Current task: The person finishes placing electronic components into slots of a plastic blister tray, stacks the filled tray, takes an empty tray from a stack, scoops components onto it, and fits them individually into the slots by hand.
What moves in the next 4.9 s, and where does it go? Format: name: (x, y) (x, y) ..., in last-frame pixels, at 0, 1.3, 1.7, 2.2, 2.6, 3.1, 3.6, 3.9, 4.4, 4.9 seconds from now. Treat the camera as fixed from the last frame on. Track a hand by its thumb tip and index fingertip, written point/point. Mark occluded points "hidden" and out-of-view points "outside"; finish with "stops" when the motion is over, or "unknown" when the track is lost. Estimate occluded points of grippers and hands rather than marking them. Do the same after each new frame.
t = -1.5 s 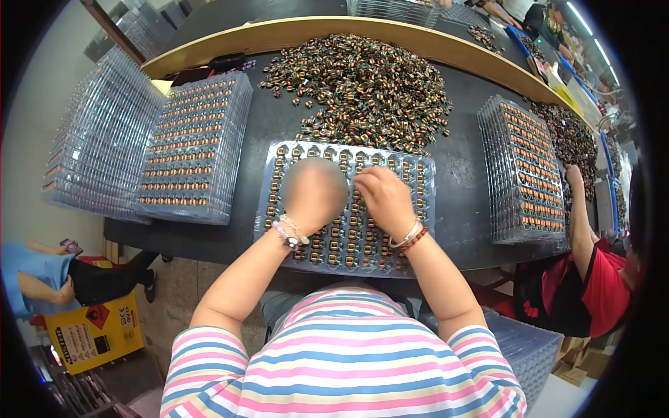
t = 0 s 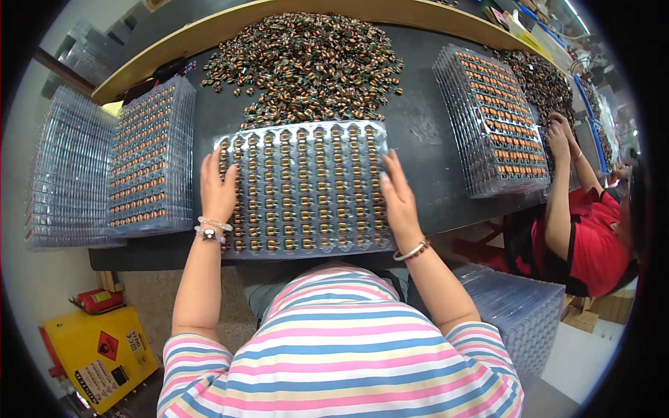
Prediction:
left hand: (231, 167)/(216, 148) (352, 155)/(352, 142) (349, 147)/(347, 136) (329, 187)/(335, 181) (354, 237)/(360, 230) (330, 187)/(330, 181) (311, 196)/(311, 177) (311, 246)/(318, 240) (325, 152)/(329, 136) (275, 94)/(266, 71)
right hand: (381, 177)/(382, 155) (382, 175)/(385, 164) (385, 201)/(383, 194) (376, 235)/(373, 229) (376, 228)/(374, 222) (362, 173)/(356, 163) (351, 169)/(350, 162) (341, 235)/(340, 231) (349, 183)/(347, 169) (357, 129)/(355, 117)

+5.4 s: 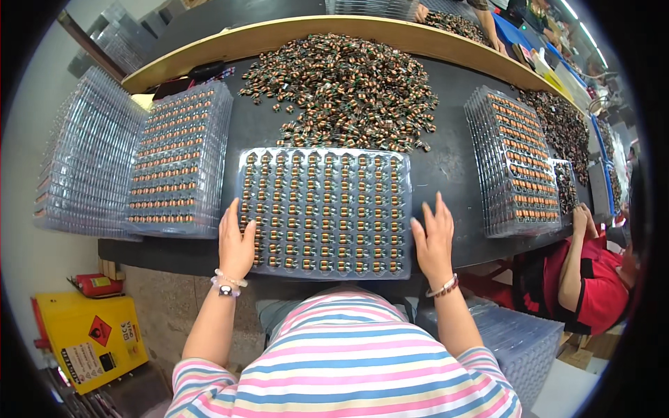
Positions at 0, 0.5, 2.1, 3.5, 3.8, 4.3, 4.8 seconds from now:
clear plastic blister tray: (324, 213) (327, 217) (186, 174) (173, 149) stops
clear plastic blister tray: (510, 329) (510, 329) (510, 329) (510, 329) (510, 329) (515, 382) (513, 385)
left hand: (251, 221)/(234, 198) (239, 205)/(246, 200) (144, 232)/(145, 229) (315, 229)/(321, 199) (317, 220)/(325, 193) (312, 213)/(319, 186) (305, 205)/(310, 180)
right hand: (415, 223)/(426, 204) (406, 237)/(403, 219) (273, 93)/(273, 92) (417, 234)/(421, 225) (493, 393)/(503, 392) (483, 405)/(487, 405) outside

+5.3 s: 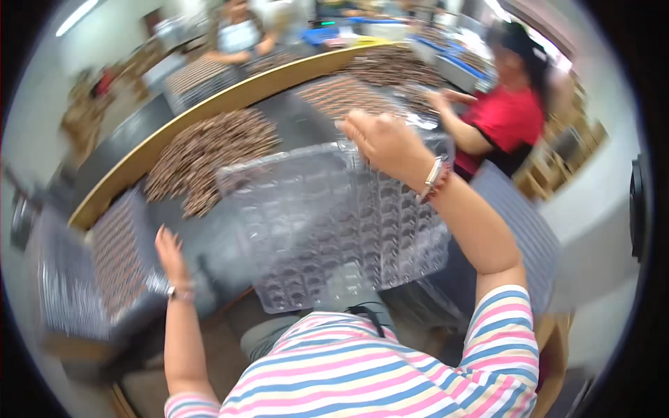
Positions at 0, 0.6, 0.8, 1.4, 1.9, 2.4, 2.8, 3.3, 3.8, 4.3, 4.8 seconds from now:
clear plastic blister tray: (340, 225) (292, 263) (296, 260) (296, 260) (280, 244) (261, 220) stops
handful of copper coil components: hidden hidden hidden hidden hidden (239, 186) (238, 186) (245, 185) (271, 228) (271, 228) hidden
handful of copper coil components: hidden hidden hidden hidden hidden hidden hidden hidden (231, 185) (237, 188) (250, 209)
left hand: (164, 233)/(162, 225) (208, 234)/(189, 217) (226, 219)/(191, 202) (218, 184)/(205, 183) (209, 226)/(190, 215) (216, 185)/(202, 186) (221, 178)/(212, 181) (235, 172)/(233, 170) (237, 211)/(225, 201) (243, 188)/(232, 181) (245, 255)/(242, 246)
right hand: (342, 126)/(359, 129) (266, 217)/(257, 202) (258, 188)/(254, 162) (233, 178)/(234, 165) (294, 188)/(292, 173) (246, 171)/(252, 160) (238, 174)/(241, 167) (242, 168)/(241, 169) (276, 203)/(267, 189) (236, 179)/(233, 178) (292, 208)/(279, 201)

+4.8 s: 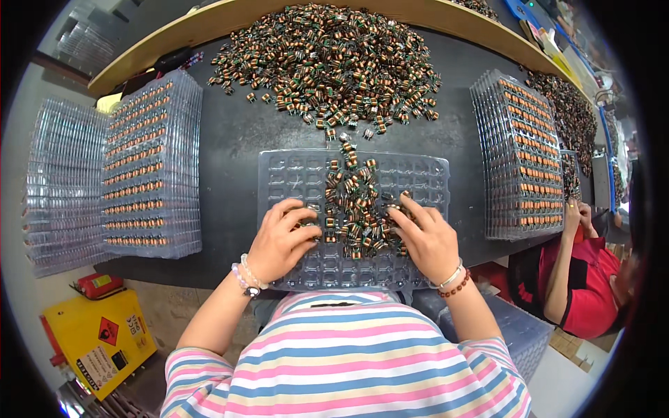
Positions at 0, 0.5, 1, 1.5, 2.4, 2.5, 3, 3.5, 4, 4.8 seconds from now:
left hand: (311, 242)/(315, 232) (298, 250)/(298, 240) (283, 184)/(285, 170) (285, 156)/(287, 148) (309, 223)/(308, 210) (309, 213)/(306, 200) (306, 171)/(306, 168) (306, 167)/(304, 166) (337, 167)/(344, 157) (321, 165)/(319, 159)
right hand: (402, 229)/(395, 212) (425, 254)/(432, 232) (395, 238)/(396, 221) (345, 168)/(341, 154) (361, 190)/(360, 180) (362, 191)/(360, 181) (357, 197)/(354, 188) (352, 195)/(350, 186) stops

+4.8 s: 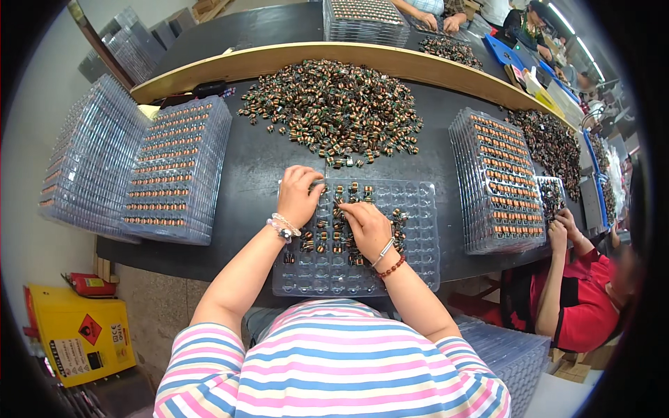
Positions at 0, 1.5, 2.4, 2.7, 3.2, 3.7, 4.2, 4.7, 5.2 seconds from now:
left hand: (321, 189)/(320, 184) (324, 203)/(328, 198) (327, 200)/(326, 197) (333, 198)/(335, 191) (336, 205)/(341, 201) (335, 206)/(335, 194) (315, 201)/(316, 194) (293, 199)/(296, 197) (293, 238)/(294, 230)
right hand: (347, 213)/(343, 207) (357, 207)/(352, 199) (353, 208)/(349, 199) (353, 208)/(350, 199) (354, 210)/(351, 200) (356, 207)/(361, 191) (357, 208)/(356, 198) (333, 208)/(336, 203) (316, 212)/(313, 202)

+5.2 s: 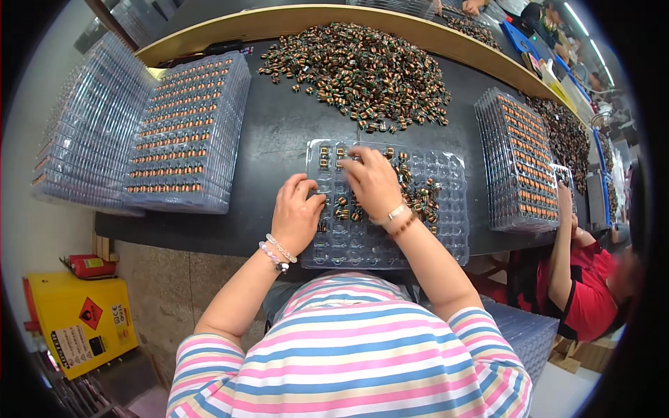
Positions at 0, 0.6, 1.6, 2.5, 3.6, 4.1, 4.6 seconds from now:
left hand: (320, 205)/(322, 197) (320, 205)/(322, 198) (322, 176)/(324, 170) (330, 188)/(331, 180) (344, 179)/(339, 175) (349, 200)/(352, 188) (348, 197)/(356, 188)
right hand: (347, 178)/(344, 167) (361, 206)/(352, 191) (356, 177)/(359, 173) (359, 200)/(356, 187) (380, 188)/(379, 177) (380, 188)/(381, 179) (390, 176)/(393, 167)

